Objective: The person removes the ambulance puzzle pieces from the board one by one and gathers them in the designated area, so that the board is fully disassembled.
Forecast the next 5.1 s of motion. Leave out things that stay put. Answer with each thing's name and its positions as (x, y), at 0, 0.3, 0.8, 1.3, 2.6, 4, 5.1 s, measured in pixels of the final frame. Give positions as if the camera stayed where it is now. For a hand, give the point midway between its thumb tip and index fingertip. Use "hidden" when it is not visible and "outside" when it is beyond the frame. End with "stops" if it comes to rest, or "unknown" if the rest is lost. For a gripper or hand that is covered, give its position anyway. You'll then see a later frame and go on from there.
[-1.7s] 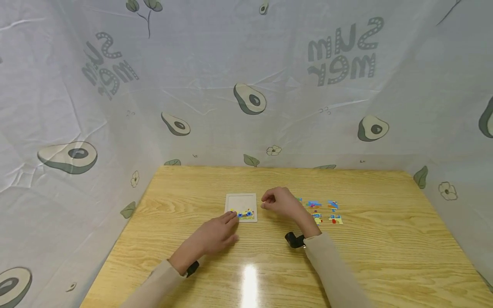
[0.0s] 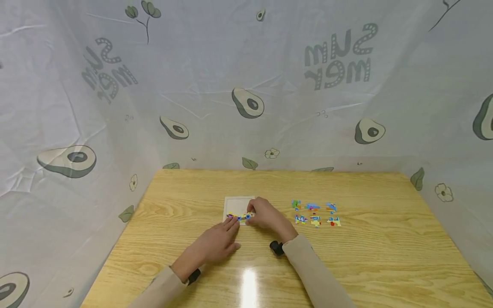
yellow corner puzzle piece with blue wheel: (249, 216) (249, 216) (249, 216) (250, 217) (254, 210) (329, 219) (340, 237)
right hand: (252, 218) (253, 219) (252, 218) (253, 218) (261, 208) (336, 218) (347, 233)

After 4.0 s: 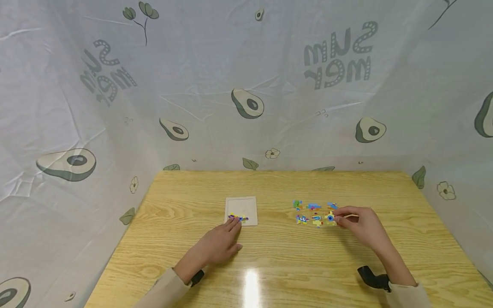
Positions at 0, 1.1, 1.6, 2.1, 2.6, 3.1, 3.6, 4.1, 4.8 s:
yellow corner puzzle piece with blue wheel: (330, 219) (342, 237) stops
right hand: (338, 217) (349, 233) (348, 235) (349, 238) (350, 238) (339, 211) (286, 207) (256, 216) (247, 220)

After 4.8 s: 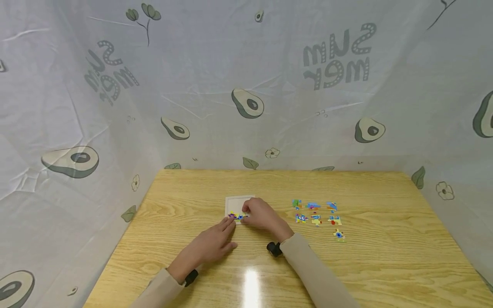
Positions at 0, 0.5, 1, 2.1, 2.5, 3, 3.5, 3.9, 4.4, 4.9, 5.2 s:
yellow edge puzzle piece with blue wheel and tabs: (240, 217) (240, 217) (240, 217) (241, 217) (241, 215) (259, 203) (275, 204) (291, 211) (308, 224) (317, 234) (317, 234)
right hand: (247, 218) (247, 218) (247, 218) (248, 216) (250, 211) (268, 201) (285, 202) (300, 210) (318, 223) (326, 231) (326, 231)

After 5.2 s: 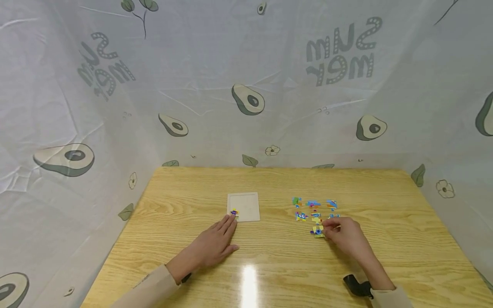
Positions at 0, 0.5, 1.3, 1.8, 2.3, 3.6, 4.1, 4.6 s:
right hand: (326, 229) (328, 230) (328, 234) (322, 222) (291, 209) (243, 211) stops

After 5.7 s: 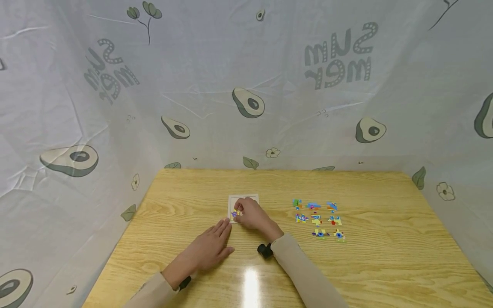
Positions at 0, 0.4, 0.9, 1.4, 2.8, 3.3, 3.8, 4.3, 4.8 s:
yellow corner puzzle piece with purple patch: (235, 215) (234, 215) (233, 215) (234, 212) (271, 210) (293, 222) (302, 228) stops
right hand: (240, 215) (241, 213) (239, 212) (241, 211) (277, 210) (300, 222) (309, 228) stops

